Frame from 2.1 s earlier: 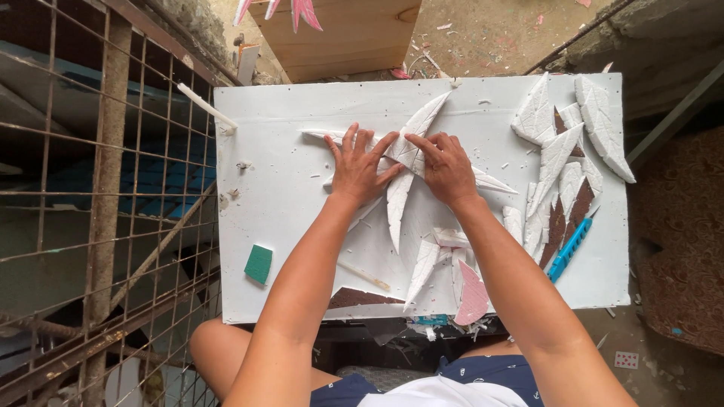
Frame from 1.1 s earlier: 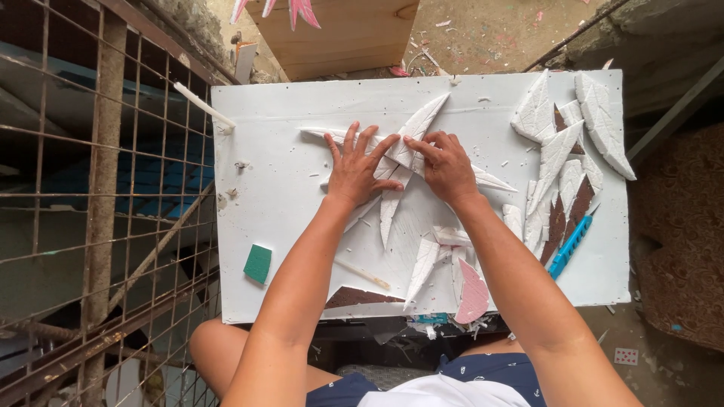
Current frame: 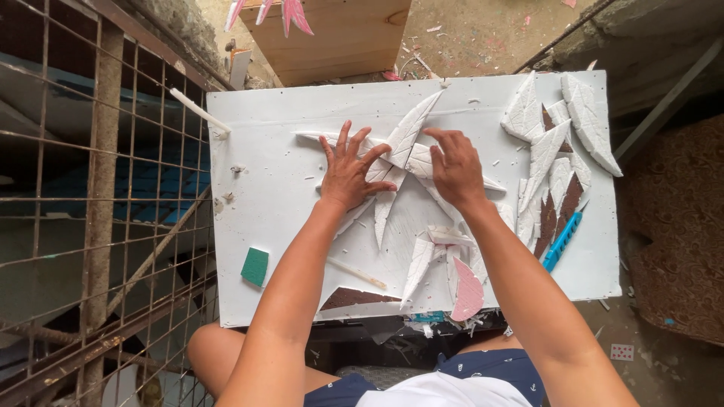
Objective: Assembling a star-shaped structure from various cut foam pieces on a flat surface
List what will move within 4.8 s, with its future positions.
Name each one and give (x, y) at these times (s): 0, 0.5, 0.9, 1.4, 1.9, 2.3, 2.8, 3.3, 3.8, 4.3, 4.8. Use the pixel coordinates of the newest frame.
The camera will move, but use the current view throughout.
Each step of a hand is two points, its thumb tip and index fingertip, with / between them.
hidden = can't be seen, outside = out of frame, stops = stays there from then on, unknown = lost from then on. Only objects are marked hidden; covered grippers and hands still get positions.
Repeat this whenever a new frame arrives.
slim white foam leaf: (352, 215) (352, 215) (338, 225) (311, 230) stops
narrow blunt-ended foam strip: (507, 216) (507, 216) (507, 216) (507, 216) (507, 216) (529, 222) (457, 125) (421, 91) (450, 92) (409, 204) (412, 199)
left hand: (397, 188)/(388, 149) (374, 153)/(376, 134) (340, 236)/(334, 217) (307, 244)/(308, 218) (324, 266)/(321, 253) (323, 257)/(312, 252) stops
right hand: (436, 145)/(426, 132) (470, 232)/(470, 215) (447, 261)/(436, 240) (447, 273)/(424, 264) (532, 247)/(535, 242) (518, 246)/(529, 243) (478, 136)/(471, 134) (442, 123)/(444, 81) (450, 124)/(468, 101) (418, 236)/(429, 208) (420, 228)/(429, 202)

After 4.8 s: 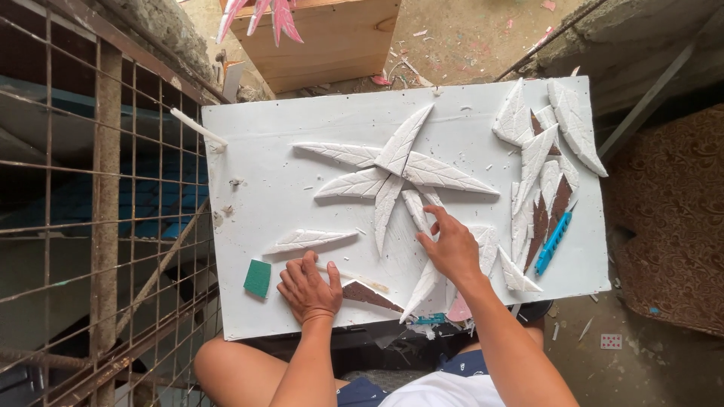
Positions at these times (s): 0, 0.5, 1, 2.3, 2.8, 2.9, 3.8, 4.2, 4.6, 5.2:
narrow blunt-ended foam strip: (417, 214) (416, 213) (422, 212) (486, 234) stops
curved white foam leaf: (519, 226) (519, 226) (519, 226) (542, 250) (455, 144) (453, 144) (471, 216) (461, 251) stops
right hand: (421, 236)/(428, 210) (416, 235)/(427, 209) (428, 240)/(434, 219) (566, 271)/(572, 272) (486, 157)/(490, 146) (483, 151)/(487, 140) (499, 235)/(504, 226) (556, 212)/(555, 216) (546, 184)/(560, 182) (559, 194)/(577, 181)

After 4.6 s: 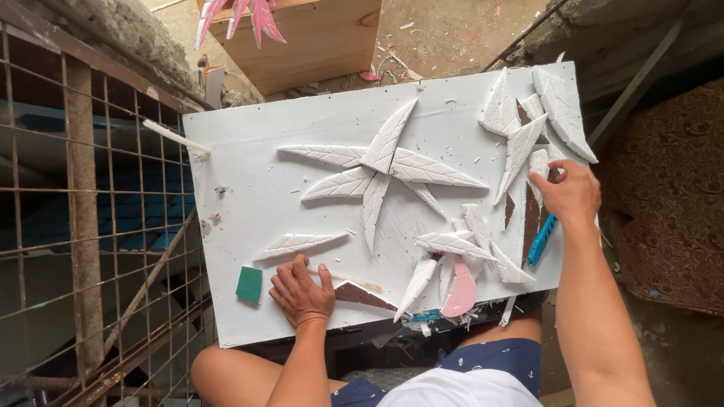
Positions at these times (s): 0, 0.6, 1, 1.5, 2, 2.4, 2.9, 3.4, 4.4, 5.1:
brown-backed foam shard: (548, 188) (545, 194) (547, 199) (559, 171) hidden hidden hidden hidden hidden hidden
small brown-backed foam leaf: (525, 118) (525, 118) (525, 118) (525, 118) (525, 118) (558, 132) (491, 153) (480, 142) (425, 102) (363, 116)
small white foam wedge: (533, 106) (533, 106) (533, 106) (533, 106) (533, 106) (570, 113) (477, 125) (460, 140) stops
right hand: (535, 173)/(550, 170) (548, 183)/(566, 168) (551, 191)/(558, 180) (565, 143)/(554, 146) (532, 144)/(540, 141) (568, 151)/(577, 144) (485, 164)/(496, 153) (461, 106)/(459, 106) (396, 101)/(396, 90) (354, 121)/(353, 117)

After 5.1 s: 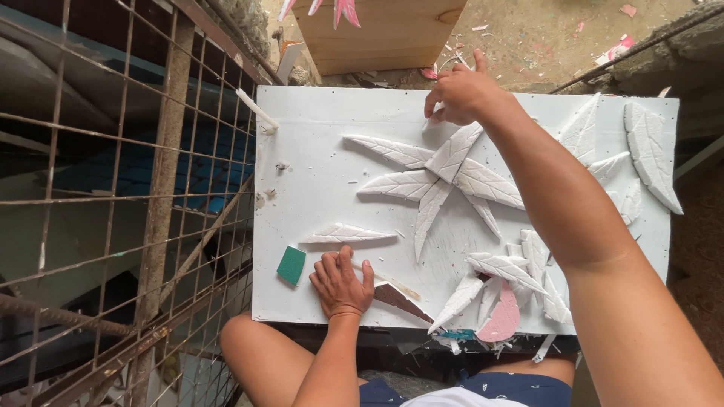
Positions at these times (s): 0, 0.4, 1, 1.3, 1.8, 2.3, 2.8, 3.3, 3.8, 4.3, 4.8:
small brown-backed foam leaf: (439, 118) (448, 123) (447, 121) (463, 101) (499, 149) (514, 148) (505, 149) (499, 149) (485, 147) (489, 144) (496, 142)
left hand: (365, 263)/(350, 253) (365, 263)/(350, 253) (365, 264)/(351, 254) (365, 264)/(351, 254) (365, 263)/(351, 258) (360, 271)/(348, 265) (404, 223)/(399, 217) (450, 185)/(446, 168) stops
right hand: (429, 121)/(427, 117) (446, 110)/(432, 100) (455, 124)/(438, 111) (471, 104)/(464, 90) (513, 153)/(505, 136) (555, 170)/(561, 137) (524, 155)/(518, 138) (520, 155)/(511, 141) (495, 152)/(487, 138) (502, 152)/(503, 141) (480, 196)/(488, 173)

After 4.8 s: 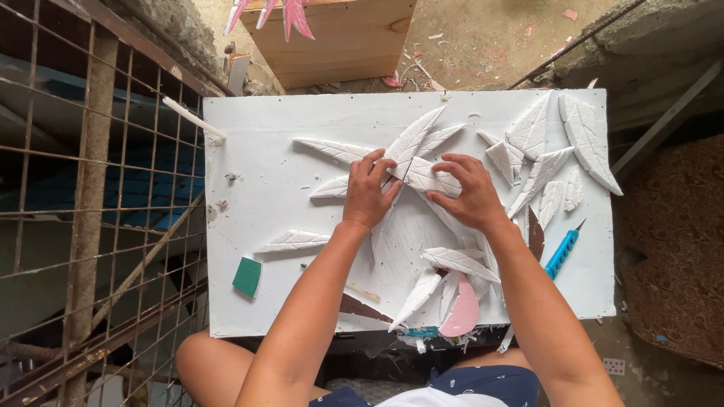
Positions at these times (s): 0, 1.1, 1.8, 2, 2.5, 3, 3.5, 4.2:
curved white foam spike: (378, 235) (378, 235) (378, 235) (378, 235) (379, 219) (382, 210) stops
slim white foam leaf: (297, 241) (297, 241) (297, 241) (297, 241) (297, 241) (297, 241) (311, 249) (310, 251)
left hand: (398, 181)/(393, 167) (392, 191)/(396, 163) (393, 191)/(396, 163) (393, 190)/(396, 164) (397, 189)/(396, 158) (314, 219)/(311, 205) (322, 256)/(318, 242) (294, 189)/(284, 205)
right hand: (426, 191)/(432, 168) (436, 215)/(436, 201) (426, 189)/(429, 173) (426, 188)/(429, 173) (424, 189)/(431, 167) (517, 204)/(529, 187) (598, 230)/(600, 223) (580, 182)/(579, 185)

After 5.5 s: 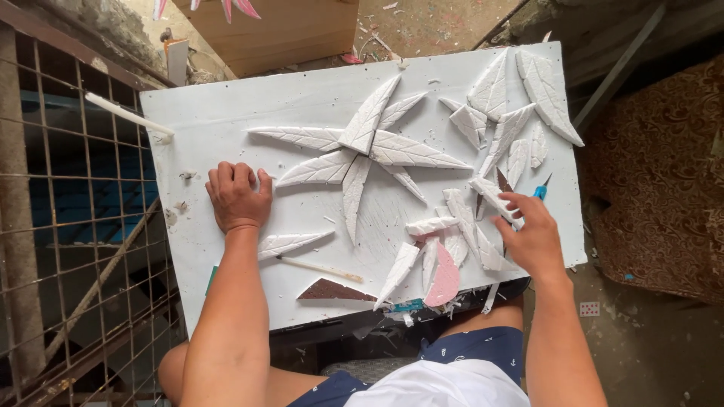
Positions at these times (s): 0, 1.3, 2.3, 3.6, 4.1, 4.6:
large white foam crescent: (547, 95) (541, 82) (450, 178) stops
long angular white foam leaf: (506, 135) (506, 135) (499, 137) (352, 77) (379, 204) (379, 200)
right hand: (493, 220)/(500, 197) (547, 121)/(570, 82) (490, 123)/(527, 100) (366, 76)/(324, 78) (367, 223)/(389, 188) (368, 221)/(385, 185)

